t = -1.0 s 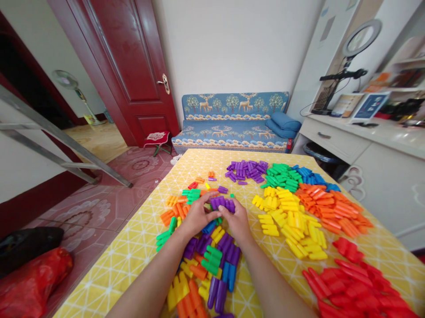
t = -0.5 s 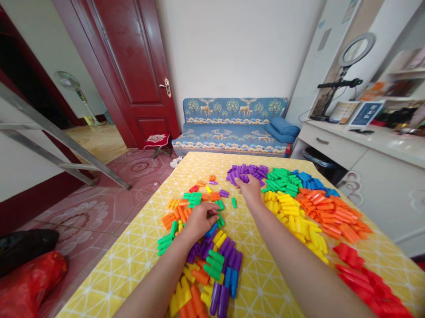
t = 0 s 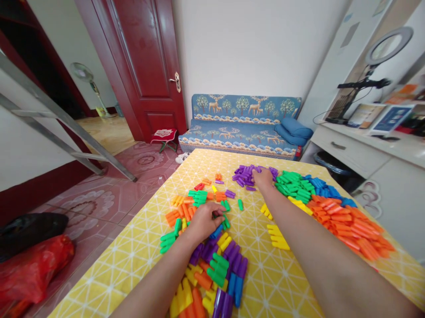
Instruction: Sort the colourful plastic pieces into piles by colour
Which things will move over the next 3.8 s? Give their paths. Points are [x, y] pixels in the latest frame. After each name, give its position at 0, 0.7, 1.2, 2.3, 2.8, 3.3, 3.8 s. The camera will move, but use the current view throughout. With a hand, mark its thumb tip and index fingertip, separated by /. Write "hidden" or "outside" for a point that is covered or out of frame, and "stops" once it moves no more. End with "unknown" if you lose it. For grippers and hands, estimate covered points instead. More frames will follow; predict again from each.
left hand: [223, 219]/[226, 212] [222, 219]/[226, 212] [221, 218]/[224, 217] [222, 223]/[225, 217] [217, 212]/[222, 205] [220, 218]/[222, 213] [220, 218]/[224, 203]

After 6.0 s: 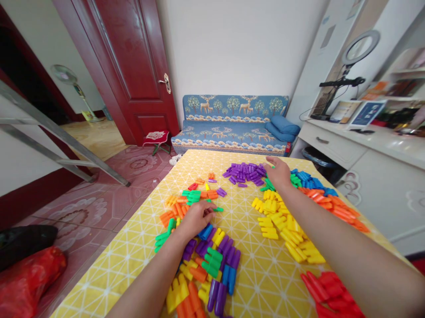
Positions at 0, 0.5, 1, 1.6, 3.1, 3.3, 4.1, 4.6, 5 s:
bunch of green plastic pieces: [192, 196] [192, 196] [194, 198] [200, 202] [214, 217] stops
left hand: [214, 214]/[218, 209] [212, 209]/[217, 207] [197, 207]/[203, 196] [196, 206]/[200, 196] [214, 208]/[212, 208] [205, 202]/[200, 202] [216, 208]/[219, 196] [217, 210]/[221, 202] [218, 211]/[221, 202]
right hand: [264, 165]/[265, 159] [227, 209]/[224, 205] [226, 214]/[222, 209] [226, 215]/[221, 210] [217, 215]/[216, 209] [216, 216]/[216, 212] [217, 213]/[216, 208] [217, 213]/[218, 215] [216, 213]/[217, 214]

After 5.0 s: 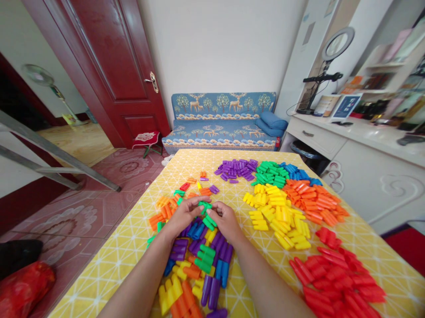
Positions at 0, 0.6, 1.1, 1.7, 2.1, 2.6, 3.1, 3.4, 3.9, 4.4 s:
bunch of green plastic pieces: [207, 214] [212, 206] [242, 175] [292, 163] [270, 163] [272, 166] [270, 166] hidden hidden hidden
left hand: [209, 208]/[212, 199] [202, 198]/[206, 197] [206, 206]/[206, 201] [206, 206]/[206, 201] [207, 205]/[207, 202] [206, 205]/[207, 202] [206, 206]/[207, 202] [206, 206]/[207, 201] [188, 198]/[190, 186] [180, 212]/[188, 199]
right hand: [208, 211]/[209, 212] [214, 202]/[213, 204] [242, 172]/[244, 173] [293, 162]/[295, 164] [271, 161]/[277, 164] [276, 161]/[280, 161] [278, 159]/[279, 161] [257, 163]/[255, 161] [223, 205]/[221, 206] [220, 208]/[217, 210]

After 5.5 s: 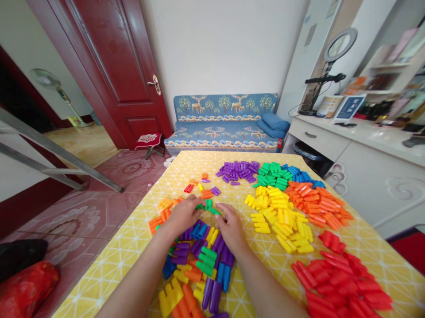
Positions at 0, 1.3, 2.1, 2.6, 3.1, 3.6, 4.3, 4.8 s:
bunch of green plastic pieces: [208, 207] [210, 215] [214, 211] [214, 214] [237, 186] [267, 168] [266, 169] [272, 168]
left hand: [199, 211]/[206, 205] [214, 206]/[215, 209] [221, 213]/[222, 198] [217, 211]/[217, 198] [214, 204]/[216, 202] [215, 206]/[216, 203] stops
right hand: [218, 215]/[215, 205] [211, 217]/[211, 208] [216, 212]/[218, 202] [215, 211]/[218, 207] [243, 183]/[244, 182] [270, 166]/[271, 166] [266, 166]/[269, 169] [281, 164]/[282, 164]

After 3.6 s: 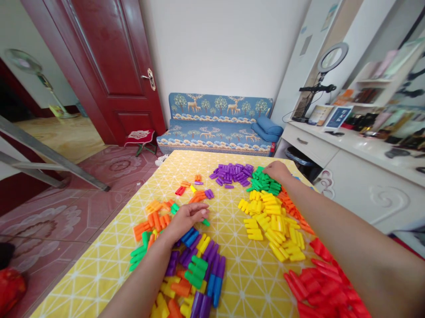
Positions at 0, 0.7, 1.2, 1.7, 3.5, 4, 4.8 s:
pile of blue plastic pieces: [296, 184] [296, 184] [296, 184] hidden [286, 180] [287, 180] [285, 183]
right hand: [264, 171]/[265, 171] [260, 171]/[263, 174] [276, 169]/[276, 169] unknown

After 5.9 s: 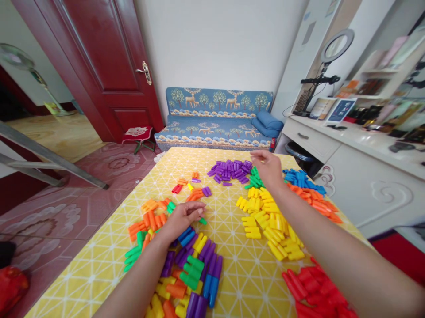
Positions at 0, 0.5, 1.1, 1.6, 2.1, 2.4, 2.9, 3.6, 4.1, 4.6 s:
small purple plastic piece: [207, 192] [207, 192] [209, 198] [203, 215] [209, 214] [203, 222] stops
blue plastic piece: [187, 237] [187, 237] [187, 237] [187, 237] [185, 238] [188, 221] [205, 214] hidden hidden [310, 181]
left hand: [205, 211]/[206, 208] [199, 202]/[202, 201] [209, 203]/[212, 205] [205, 213]/[203, 205] [179, 253]/[196, 234] [181, 226]/[193, 219] [200, 215]/[201, 206] [202, 219]/[203, 215] stops
right hand: [253, 160]/[250, 156] [217, 213]/[214, 209] [217, 214]/[213, 208] [202, 220]/[202, 209] [211, 211]/[211, 209] [206, 216]/[203, 214] [205, 218]/[204, 211] unknown

